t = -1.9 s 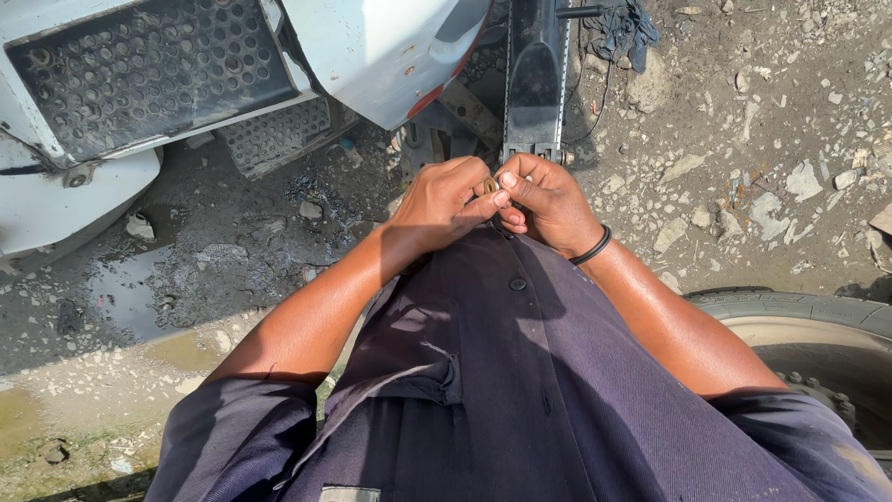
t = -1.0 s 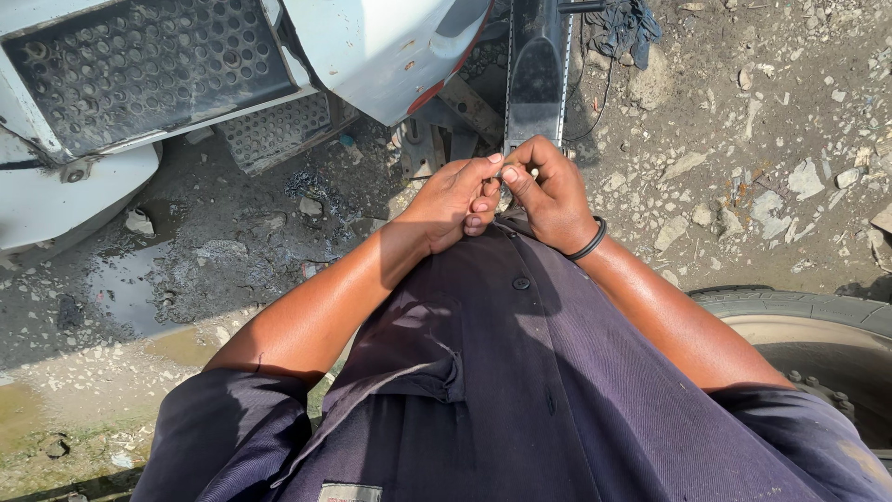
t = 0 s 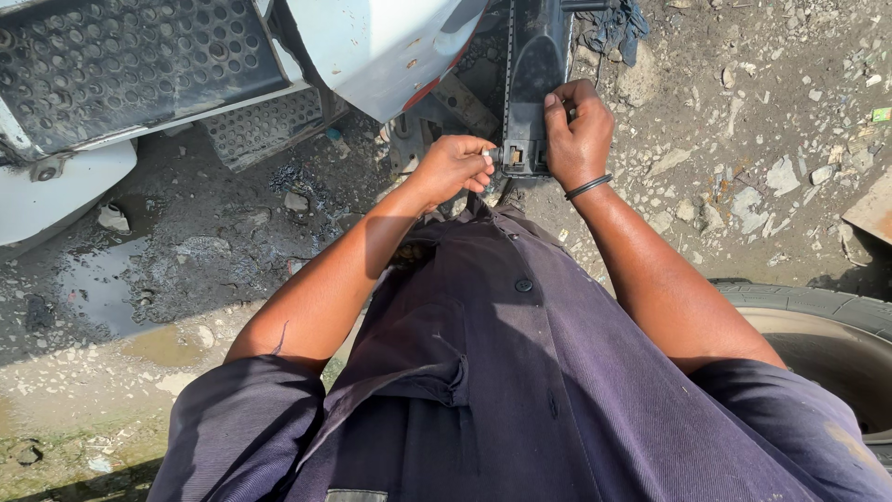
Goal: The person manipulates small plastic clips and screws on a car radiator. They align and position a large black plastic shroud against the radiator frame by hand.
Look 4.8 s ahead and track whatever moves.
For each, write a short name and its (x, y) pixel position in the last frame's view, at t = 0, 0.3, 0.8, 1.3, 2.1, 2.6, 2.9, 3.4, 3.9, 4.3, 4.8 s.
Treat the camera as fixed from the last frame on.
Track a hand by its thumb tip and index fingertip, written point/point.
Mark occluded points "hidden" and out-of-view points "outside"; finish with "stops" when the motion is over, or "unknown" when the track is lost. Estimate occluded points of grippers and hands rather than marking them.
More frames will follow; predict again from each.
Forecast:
radiator with black plastic tank: (538, 72) (535, 71) (534, 71) (534, 71) (534, 71) (534, 65) stops
left hand: (488, 158)/(496, 150) (491, 159)/(496, 148) (490, 157)/(495, 152) (490, 157)/(497, 154) (490, 156)/(496, 146) (487, 157)/(490, 147) (485, 157)/(492, 144) (483, 159)/(490, 146) (480, 161)/(486, 142) (472, 103)/(483, 133) (479, 79)/(501, 101)

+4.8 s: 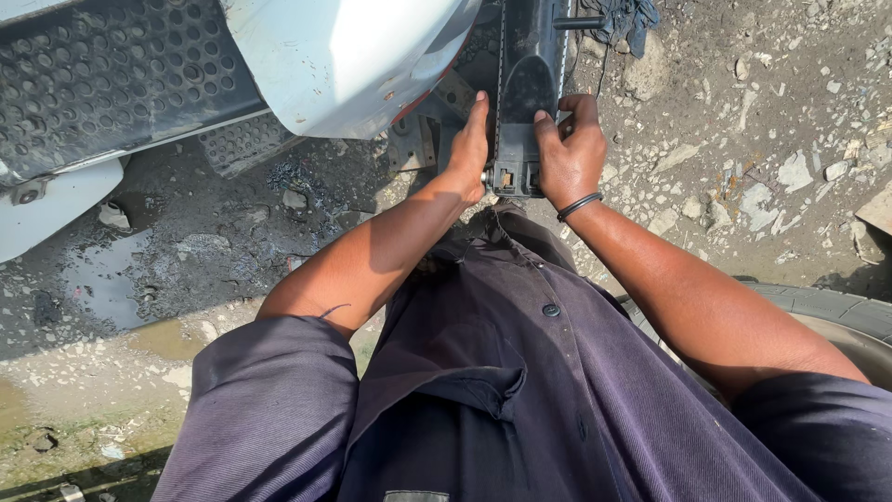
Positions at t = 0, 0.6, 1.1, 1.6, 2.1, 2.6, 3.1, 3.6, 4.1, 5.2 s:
radiator with black plastic tank: (531, 81) (577, 67) (618, 71) (614, 69) (619, 65) (624, 62) (627, 52) (632, 47) (635, 35) (603, 7)
small silver metal bushing: (486, 177) (540, 169) (572, 167) (568, 161) hidden hidden hidden hidden hidden hidden
long brass-coloured bolt: hidden hidden (667, 100) (668, 94) (670, 93) (677, 94) (680, 92) (680, 93) (681, 98) (647, 127)
left hand: (479, 96)/(502, 114) (539, 81)/(561, 99) (580, 75)/(602, 97) (565, 74)/(587, 98) (569, 76)/(589, 103) (568, 79)/(586, 99) (564, 79)/(585, 105) (578, 69)/(605, 85) (574, 79)/(591, 101) (572, 138)/(552, 93)
right hand: (541, 116)/(558, 107) (605, 98)/(614, 97) (639, 84)/(653, 89) (636, 78)/(652, 84) (640, 78)/(653, 86) (648, 74)/(660, 81) (649, 75)/(662, 81) (652, 75)/(662, 82) (653, 82)/(663, 90) (634, 141)/(651, 111)

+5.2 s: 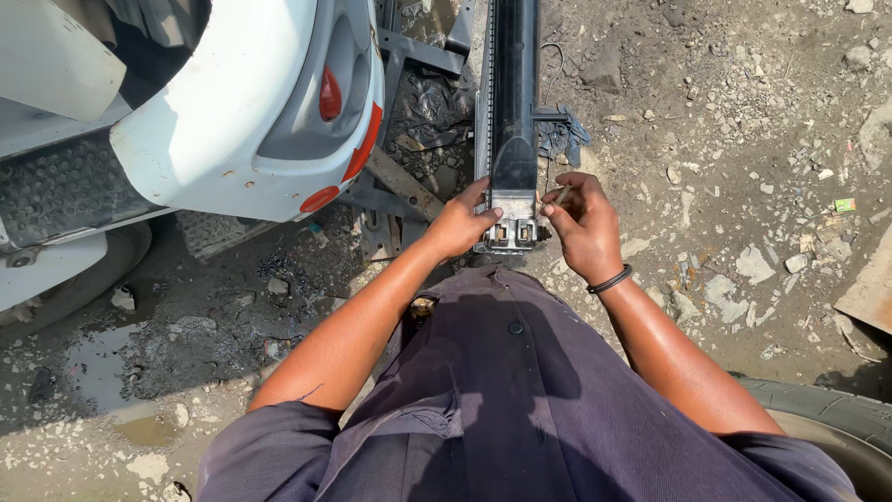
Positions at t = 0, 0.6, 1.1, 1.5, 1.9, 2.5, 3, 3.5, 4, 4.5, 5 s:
radiator with black plastic tank: (511, 109) (513, 112) (512, 121) (506, 124) stops
long brass-coloured bolt: (559, 197) (495, 212) (481, 230) (486, 227) (490, 224) stops
left hand: (504, 208)/(488, 173) (505, 215)/(505, 200) (474, 240)/(466, 229) (487, 236)/(475, 226) (489, 224)/(488, 225) (492, 217)/(493, 223) (496, 214)/(495, 231) (490, 213)/(490, 230) (501, 223)/(491, 218) (493, 227)/(491, 218) (485, 231)/(484, 221)
right hand: (550, 208)/(560, 183) (509, 197)/(521, 208) (515, 192)/(525, 204) (528, 181)/(524, 202) (541, 173)/(526, 196) (531, 174)/(525, 195) (529, 175)/(525, 194) (530, 176)/(526, 196) (530, 173)/(527, 190) stops

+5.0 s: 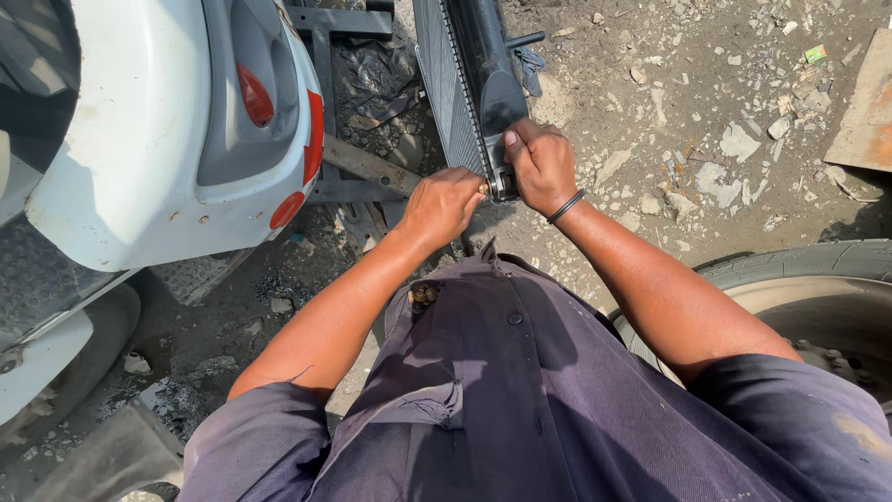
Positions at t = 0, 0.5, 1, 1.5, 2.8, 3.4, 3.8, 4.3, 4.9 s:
radiator with black plastic tank: (472, 81) (474, 80) (473, 81) (468, 83) (385, 109) (381, 116) (383, 138) (384, 144) (373, 135)
long brass-coloured bolt: (484, 188) (481, 190) (481, 192) hidden (387, 238) (383, 246) stops
left hand: (478, 200)/(474, 190) (480, 195)/(475, 189) (484, 202)/(468, 192) (481, 202)/(463, 200) (387, 236)/(396, 235) (438, 312)/(446, 312) (464, 313)/(459, 303) (482, 315)/(476, 307) (471, 325)/(466, 320)
right hand: (510, 130)/(507, 146) (509, 135)/(507, 148) (505, 138)/(507, 149) (502, 138)/(507, 146) (434, 247)/(407, 238) (447, 237)/(409, 239) (449, 239)/(406, 245) (440, 236)/(402, 244) (443, 240)/(408, 247)

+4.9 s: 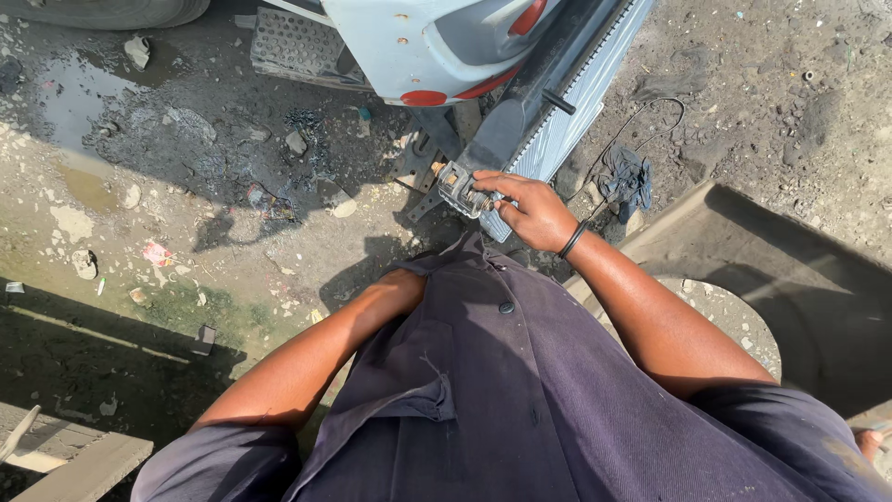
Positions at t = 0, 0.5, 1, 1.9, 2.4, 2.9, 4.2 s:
radiator with black plastic tank: (544, 86) (554, 96) (569, 103) (570, 102) (568, 101) (563, 106) (559, 101)
bolt with washer and sleeve: hidden hidden hidden hidden hidden (382, 255) (508, 209)
round flanged metal bushing: hidden hidden hidden hidden hidden (391, 267) (523, 216)
left hand: (423, 296)/(421, 290) (414, 294)/(415, 288) (407, 290)/(412, 285) (389, 283)/(401, 279) (409, 283)/(414, 277) (389, 278)/(401, 272) (505, 212)/(517, 198)
right hand: (502, 206)/(475, 185) (506, 207)/(482, 188) (508, 209)/(490, 187) (505, 208)/(490, 187) (505, 205)/(490, 184) (503, 202)/(488, 184) (531, 222)/(531, 207)

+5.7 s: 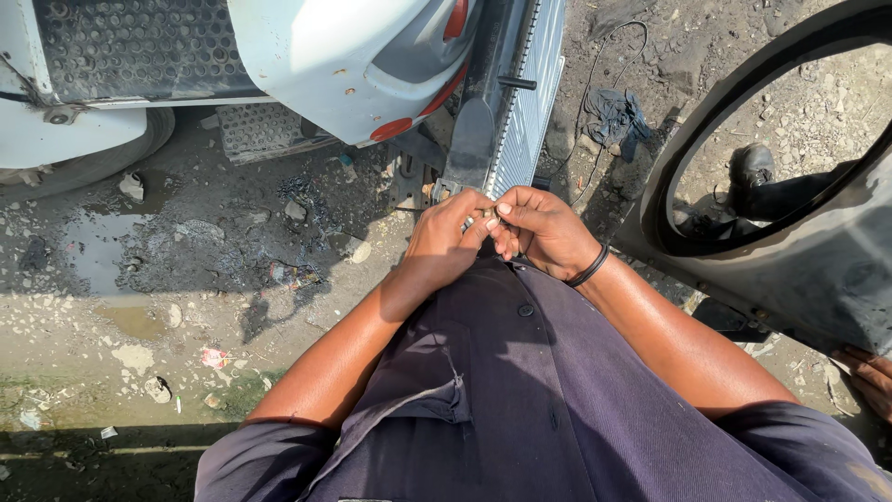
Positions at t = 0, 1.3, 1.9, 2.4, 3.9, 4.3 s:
bolt with washer and sleeve: (489, 218) (392, 200) (415, 211) hidden (390, 209) (420, 198)
round flanged metal bushing: (498, 218) (499, 204) (488, 200) (490, 203) (484, 206) (489, 199)
left hand: (495, 218)/(489, 207) (391, 181)/(403, 177) (430, 185)/(432, 189) (429, 172)/(430, 195) (401, 183)/(406, 184) (424, 175)/(441, 173)
right hand: (504, 201)/(501, 216) (502, 185)/(499, 194) (472, 172)/(468, 186) (466, 178)/(468, 191) (467, 179)/(466, 186) (465, 176)/(471, 177)

